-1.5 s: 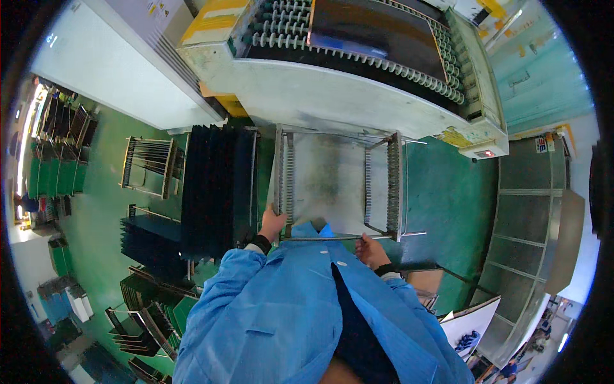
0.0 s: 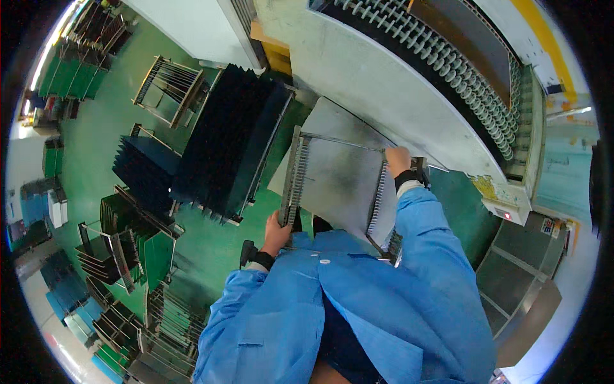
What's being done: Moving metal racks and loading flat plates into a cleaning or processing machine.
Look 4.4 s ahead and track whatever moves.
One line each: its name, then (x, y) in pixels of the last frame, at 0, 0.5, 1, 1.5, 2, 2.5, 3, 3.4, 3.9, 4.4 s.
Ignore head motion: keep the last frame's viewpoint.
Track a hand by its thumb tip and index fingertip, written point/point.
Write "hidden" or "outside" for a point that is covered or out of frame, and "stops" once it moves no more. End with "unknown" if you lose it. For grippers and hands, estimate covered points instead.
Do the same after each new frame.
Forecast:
empty slotted metal rack: (343, 194) (341, 196) (349, 181) (344, 184) (211, 255) (170, 315) (168, 344) (168, 365) (174, 360) (178, 352)
left hand: (288, 225)/(277, 211) (288, 226)/(275, 213) (295, 213)/(287, 195) (290, 232)/(280, 210) (213, 306)/(193, 297) (211, 356)/(206, 356) (203, 377)/(203, 378) outside outside (197, 375)/(200, 380)
right hand: (388, 153)/(390, 153) (400, 158)/(401, 152) (403, 222)/(401, 212) (346, 198)/(348, 195) (277, 213)/(287, 208) (151, 298)/(151, 293) (131, 340)/(130, 336) (130, 360)/(128, 357) (141, 359)/(139, 355) (147, 349)/(144, 344)

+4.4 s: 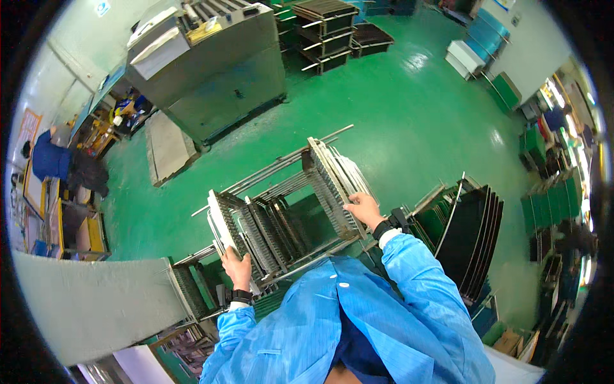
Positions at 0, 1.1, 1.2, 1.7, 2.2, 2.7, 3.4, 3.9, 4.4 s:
empty slotted metal rack: (288, 211) (286, 214) (290, 191) (290, 191) (290, 191) (290, 191) hidden hidden hidden
metal rack with dark plates: (462, 240) (462, 240) (462, 240) (462, 240) (462, 245) (458, 246) (453, 246) (449, 246) (452, 263)
dark flat plate: hidden (478, 254) (478, 254) (478, 254) (478, 254) (478, 254) (475, 253) (472, 256) (468, 268)
dark flat plate: hidden (473, 250) (473, 250) (473, 250) (473, 250) (473, 250) (469, 248) (465, 250) (458, 265)
dark flat plate: hidden (467, 247) (467, 247) (467, 247) (467, 247) (467, 247) (462, 244) (458, 244) (450, 263)
left hand: (246, 256)/(229, 246) (372, 250)/(375, 236) (395, 258)/(399, 247) (427, 259)/(429, 251) (427, 234)/(428, 228) (452, 203)/(451, 198) (474, 181)/(465, 182) (474, 180)/(464, 180) (457, 197)/(445, 195)
right hand: (347, 206)/(354, 199) (399, 327)/(397, 328) (412, 331)/(409, 331) (446, 300)/(442, 299) (444, 291)/(440, 291) (433, 298)/(432, 296) (418, 300)/(418, 295) (406, 303)/(413, 297) (417, 321)/(416, 321)

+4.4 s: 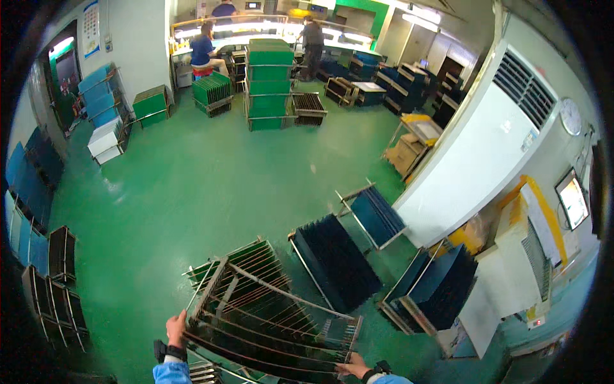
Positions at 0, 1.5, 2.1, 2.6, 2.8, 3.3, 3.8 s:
metal rack with dark plates: (273, 322) (453, 383) outside (492, 348) (498, 337) (506, 313) (509, 305)
dark flat plate: (283, 305) (459, 363) (470, 382) (493, 347) (499, 335) (501, 309) (501, 303)
dark flat plate: (274, 324) (459, 383) outside (503, 345) (510, 333) (517, 306) (520, 300)
dark flat plate: (268, 341) outside outside (498, 350) (506, 338) (515, 311) (518, 304)
left hand: (188, 310)/(187, 321) (404, 365)/(400, 370) (450, 351)/(446, 353) (480, 312)/(478, 315) (483, 305)/(481, 307) (487, 294)/(485, 296) (482, 298)/(479, 301)
right hand: (341, 364)/(342, 359) outside outside outside (493, 382)/(490, 383) (509, 342)/(507, 342) (519, 323)/(518, 324)

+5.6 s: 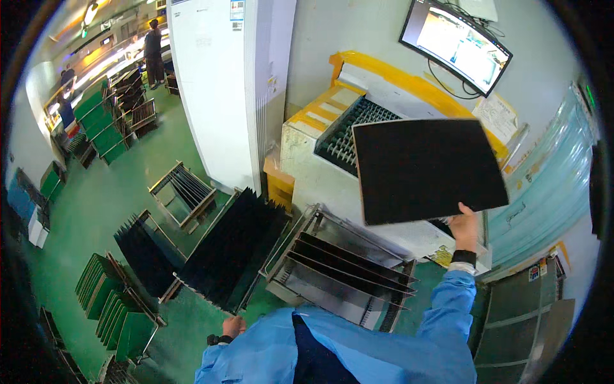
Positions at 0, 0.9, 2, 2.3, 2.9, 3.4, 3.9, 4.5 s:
dark flat plate: (427, 170) (410, 153) (406, 140) stops
dark flat plate: (355, 259) (355, 259) (355, 259) (340, 254) (339, 253) (363, 226) (405, 172) (400, 168)
left hand: (240, 319)/(239, 320) (245, 331)/(243, 331) (248, 321)/(250, 325) (246, 318)/(248, 321) (240, 332)/(241, 334) (240, 327)/(241, 329) (244, 324)/(243, 325) (245, 323)/(245, 326)
right hand: (453, 208)/(455, 200) (410, 170)/(408, 174) (366, 221)/(367, 213) (351, 258)/(353, 251) (355, 254)/(359, 253) (407, 222)/(414, 220) (436, 212)/(435, 213) (413, 199)/(403, 203)

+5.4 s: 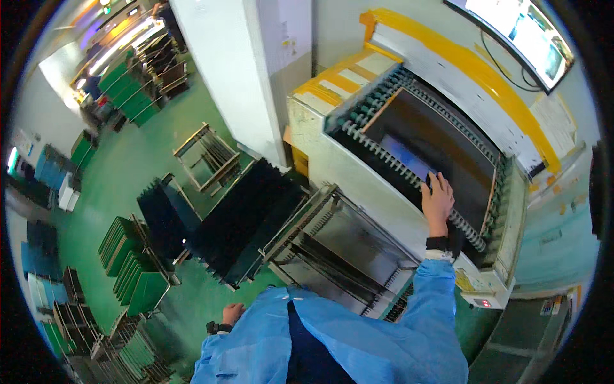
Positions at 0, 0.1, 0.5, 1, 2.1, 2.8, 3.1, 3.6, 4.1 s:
dark flat plate: (345, 267) (345, 267) (345, 267) (341, 265) (338, 255) (431, 200) (420, 203) (429, 194) (425, 183)
left hand: (243, 305)/(243, 307) (243, 303)/(244, 306) (250, 300)/(252, 304) (249, 298)/(250, 302) (237, 310)/(235, 309) (244, 297)/(244, 295) (245, 290)/(245, 293) stops
right hand: (425, 186)/(434, 175) (427, 187)/(435, 177) (435, 184)/(443, 173) (361, 257)/(365, 253) (371, 261)/(381, 257) (441, 262)/(444, 256) (428, 244)/(425, 244) (423, 234)/(416, 235) (426, 225)/(420, 225)

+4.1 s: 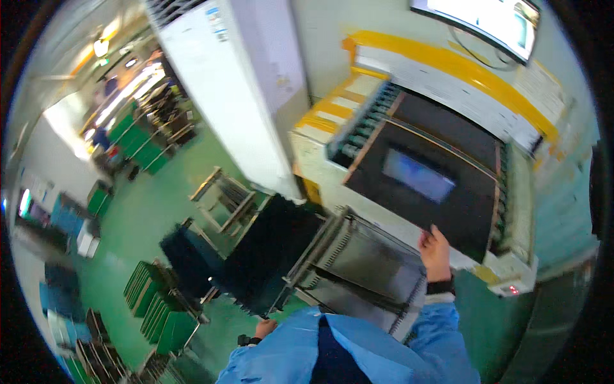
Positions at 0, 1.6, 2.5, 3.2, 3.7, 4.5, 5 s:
dark flat plate: (424, 187) (410, 157) stops
left hand: (276, 323)/(274, 325) (280, 339)/(280, 339) (271, 323)/(274, 328) (273, 324)/(274, 328) (270, 324)/(270, 328) (273, 312)/(276, 318) (274, 313)/(275, 319)
right hand: (435, 227)/(430, 228) (373, 290)/(378, 284) (377, 285)/(381, 285) (384, 283)/(392, 280) (387, 282)/(394, 278) (387, 287)/(393, 283) (384, 284)/(391, 284)

